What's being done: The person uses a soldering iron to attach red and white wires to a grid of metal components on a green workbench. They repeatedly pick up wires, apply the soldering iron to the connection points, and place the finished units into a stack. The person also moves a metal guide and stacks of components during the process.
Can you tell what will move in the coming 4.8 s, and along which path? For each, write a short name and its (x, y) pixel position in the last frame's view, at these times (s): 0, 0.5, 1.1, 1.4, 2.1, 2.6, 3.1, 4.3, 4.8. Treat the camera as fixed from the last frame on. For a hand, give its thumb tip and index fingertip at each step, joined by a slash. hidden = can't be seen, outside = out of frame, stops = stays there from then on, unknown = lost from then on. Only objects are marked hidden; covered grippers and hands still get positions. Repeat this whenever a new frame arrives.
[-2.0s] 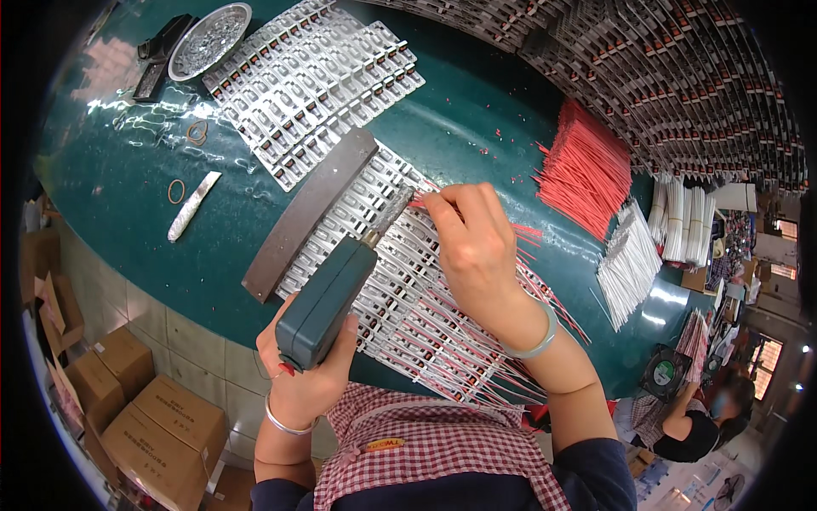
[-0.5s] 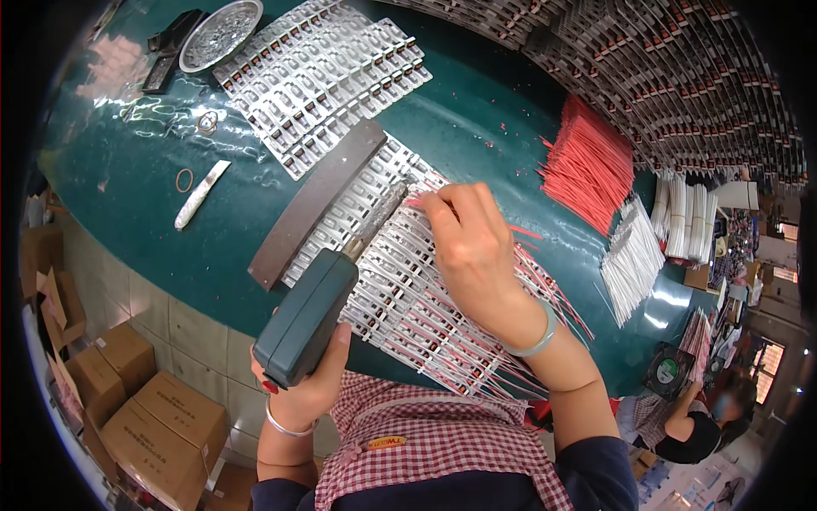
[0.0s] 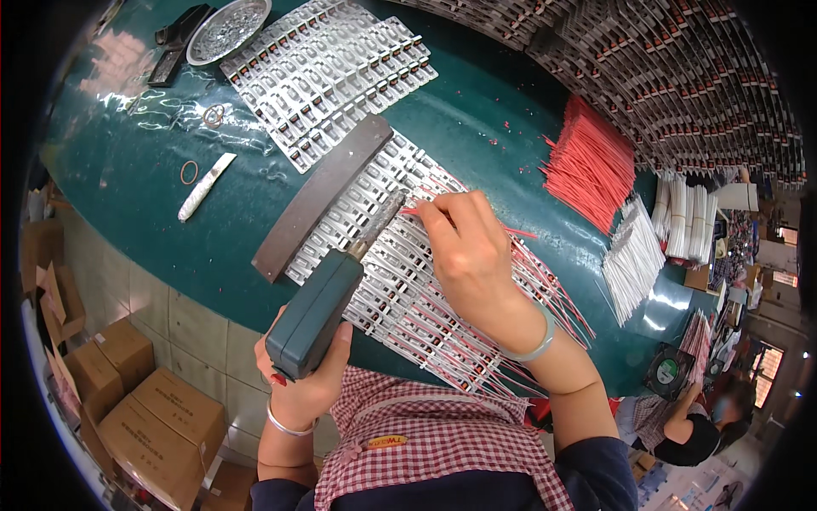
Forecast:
teal soldering gun: (322, 305) (325, 303) (306, 317) (315, 317) (310, 322) (302, 330) (315, 324) (306, 336) (311, 335)
small bunch of red wires: (412, 211) (412, 212) (405, 216) (405, 216) (405, 218) (402, 225) (398, 227) (388, 237) (388, 236)
left hand: (343, 329)/(332, 311) (345, 326)/(331, 307) (333, 337)/(315, 314) (339, 337)/(325, 320) (336, 341)/(323, 324) (330, 348)/(314, 329) (337, 345)/(323, 330) (328, 354)/(315, 339) (331, 353)/(316, 342)
right hand: (436, 232)/(430, 206) (434, 233)/(429, 208) (427, 236)/(424, 218) (426, 236)/(421, 218) (427, 239)/(421, 218) (426, 248)/(420, 228) (420, 248)/(414, 228) (408, 256)/(402, 239) (406, 256)/(399, 235)

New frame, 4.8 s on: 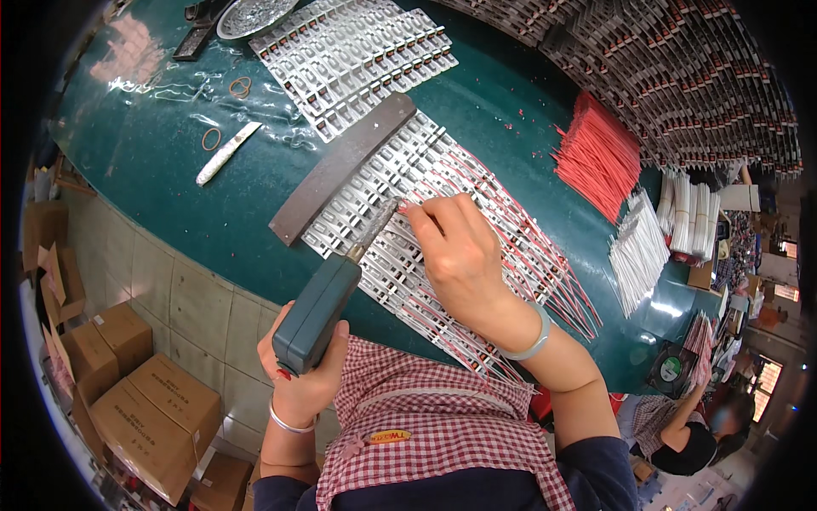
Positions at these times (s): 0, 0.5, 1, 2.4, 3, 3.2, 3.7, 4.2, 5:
teal soldering gun: (322, 305) (305, 318) (311, 317) (308, 325) (296, 338) (295, 340) (305, 334) (288, 341) (258, 324)
small bunch of red wires: (406, 208) (403, 210) (401, 216) (392, 223) (392, 224) (392, 228) (388, 230) hidden hidden
left hand: (341, 326)/(327, 312) (333, 333)/(318, 319) (334, 337)/(320, 319) (330, 343)/(317, 328) (325, 351)/(309, 332) (324, 352)/(308, 335) (325, 351)/(313, 336) (317, 353)/(301, 331) (289, 335)/(272, 314)
right hand: (423, 229)/(418, 207) (425, 230)/(420, 212) (421, 240)/(411, 219) (413, 252)/(403, 229) (414, 252)/(403, 229) (413, 258)/(402, 235) (410, 258)/(400, 239) (410, 264)/(402, 240) (568, 176)/(569, 174)

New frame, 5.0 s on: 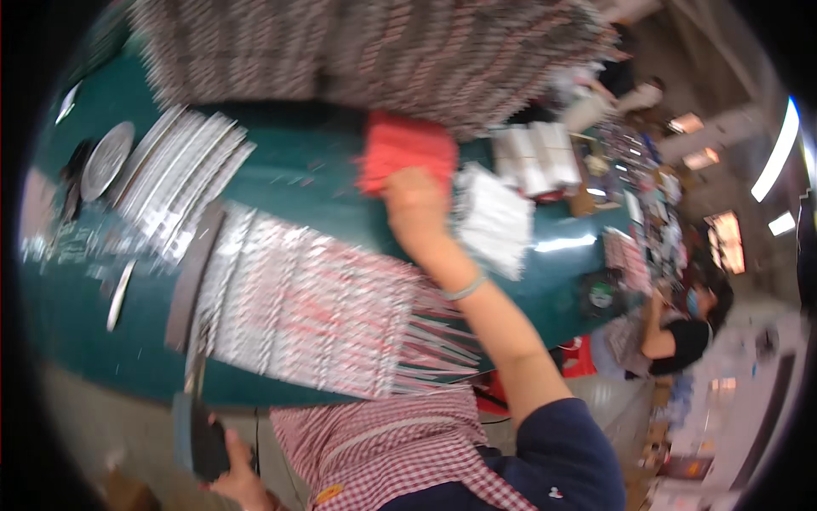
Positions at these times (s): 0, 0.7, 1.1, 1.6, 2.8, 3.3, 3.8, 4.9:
teal soldering gun: (198, 428) (195, 436) (212, 440) (226, 433) (228, 439) (231, 441) (234, 439) (237, 445)
small bunch of red wires: (389, 183) (356, 182) (308, 239) (245, 327) (244, 330) (243, 339) (242, 337) (242, 346)
left hand: (224, 429)/(204, 416) (223, 431)/(202, 416) (240, 442)/(216, 430) (252, 439)/(235, 431) (252, 442)/(234, 433) (253, 445)/(237, 438) (254, 445)/(241, 439) (259, 453)/(243, 443)
right hand: (391, 194)/(390, 191) (363, 212)/(364, 207) (328, 256)/(316, 248) (268, 331)/(250, 326) (265, 338)/(253, 326) (264, 349)/(250, 336) (266, 342)/(248, 337) (267, 356)/(249, 344)

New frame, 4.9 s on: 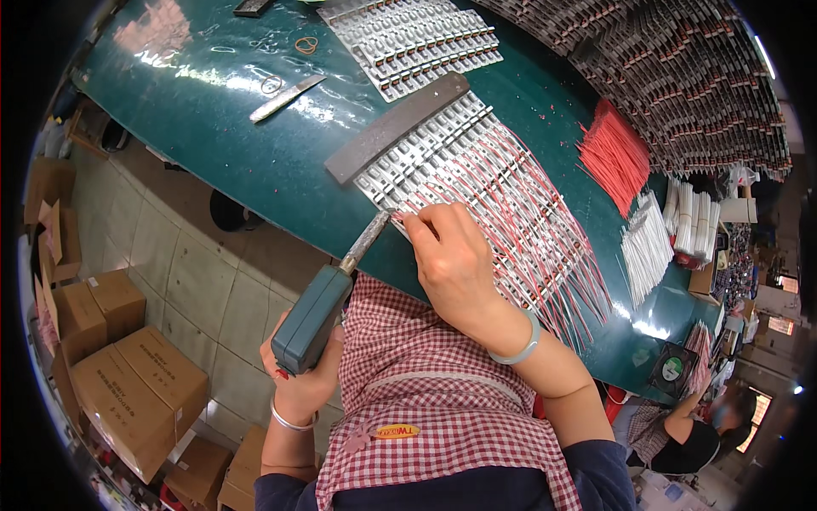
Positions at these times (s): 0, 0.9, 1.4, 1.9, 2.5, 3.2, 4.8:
teal soldering gun: (317, 313) (258, 299) (266, 297) (234, 355) (205, 343) (317, 285) (177, 358)
flat brown metal bar: (396, 125) (396, 125) (396, 125) (394, 125) (314, 156) stops
white component panel with wires: (504, 187) (504, 187) (504, 187) (504, 187) (504, 187) (505, 195) (291, 115)
white component panel with wires: (448, 230) (448, 230) (448, 230) (448, 230) (448, 230) (444, 233) (218, 302)
small bunch of red wires: (402, 217) (540, 173) (570, 143) hidden hidden hidden hidden
left hand: (336, 333)/(325, 315) (297, 315)/(270, 289) (310, 311)/(297, 288) (278, 360)/(256, 343) (240, 339)/(226, 324) (356, 301)/(349, 281) (206, 355)/(195, 334)
right hand: (421, 241)/(413, 219) (544, 192)/(542, 185) (570, 157)/(567, 148) (408, 129)/(375, 120) (332, 159)/(292, 156) (507, 168)/(526, 155) (295, 106)/(283, 101)

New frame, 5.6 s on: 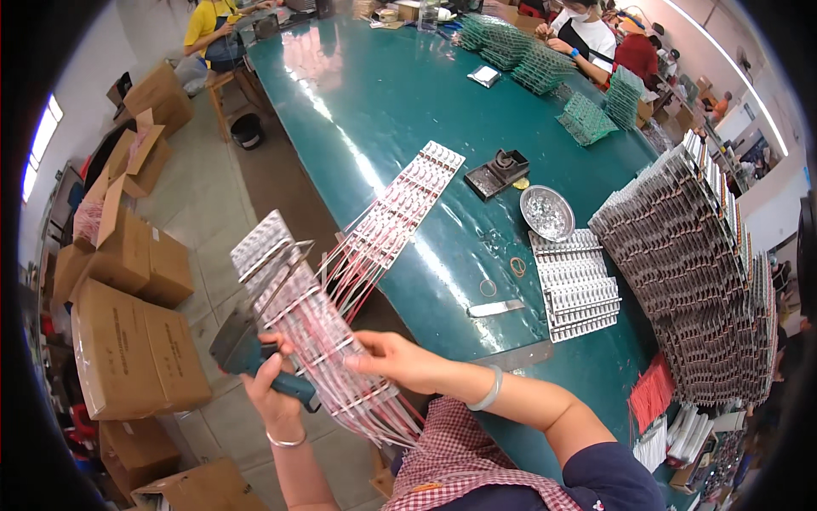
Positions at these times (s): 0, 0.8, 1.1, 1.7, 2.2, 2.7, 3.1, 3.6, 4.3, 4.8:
teal soldering gun: (240, 347) (209, 406) (212, 398) (223, 405) (224, 403) (238, 381) (278, 351) (265, 391) (249, 404) (244, 399)
white component panel with wires: (403, 207) (403, 207) (403, 207) (403, 207) (403, 207) (403, 207) (403, 207) (403, 207) (399, 195) (393, 183)
white component panel with wires: (306, 319) (353, 174) (360, 175) (358, 176) (358, 176) (358, 176) (358, 176) (358, 176) (358, 176) (359, 160)
left hand: (276, 359)/(267, 338) (237, 410)/(224, 395) (240, 400)/(228, 384) (251, 412)/(239, 396) (253, 409)/(242, 394) (256, 383)/(259, 366) (294, 352)/(301, 336) (298, 401)/(288, 381) (280, 412)/(270, 397) (272, 408)/(263, 394)
right hand: (346, 366)/(335, 351) (340, 181)/(349, 173) (355, 187)/(381, 178) (408, 161)/(405, 163) (400, 159)/(398, 157) (612, 314)/(616, 308) (660, 450)/(662, 446) (521, 298)/(519, 284) (383, 251)/(387, 228) (363, 232)/(371, 213)

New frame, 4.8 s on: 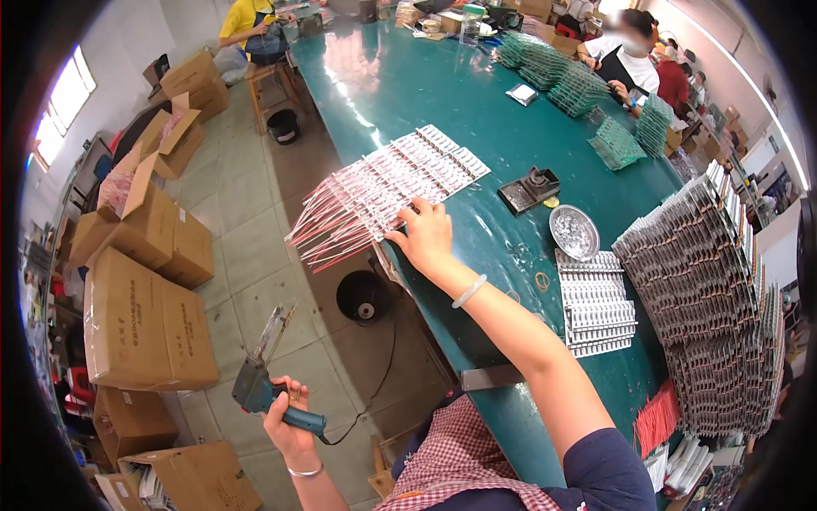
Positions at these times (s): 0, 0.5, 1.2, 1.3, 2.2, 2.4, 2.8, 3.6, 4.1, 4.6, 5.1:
teal soldering gun: (255, 383) (271, 293) (262, 318) (262, 317) (269, 330) (272, 331) (266, 356) (314, 330) (369, 347) (386, 375) (432, 364)
white component panel with wires: (428, 190) (428, 190) (439, 179) (439, 179) (429, 176) stops
white component panel with wires: (397, 164) (396, 164) (410, 151) (413, 148) stops
white component strip: (600, 339) (600, 339) (600, 339) (600, 339) (600, 339) (600, 339) (600, 339) (600, 339) (597, 337) (620, 342) (589, 439)
left hand: (282, 396)/(276, 381) (299, 297)/(297, 280) (285, 324)/(283, 310) (285, 324)/(282, 310) (293, 336)/(289, 323) (297, 337)/(294, 322) (291, 364)/(287, 351) (336, 342)/(340, 325) (396, 365)/(396, 345) (409, 390)/(413, 371) (453, 383)/(455, 363)
right hand: (394, 235)/(403, 217) (340, 240)/(338, 223) (339, 205)/(349, 188) (340, 196)/(350, 183) (404, 202)/(441, 169) (409, 201)/(437, 167) (334, 200)/(343, 168) (603, 302)/(621, 290) (596, 300)/(613, 292) (632, 314)/(625, 312) (612, 385)/(623, 367)

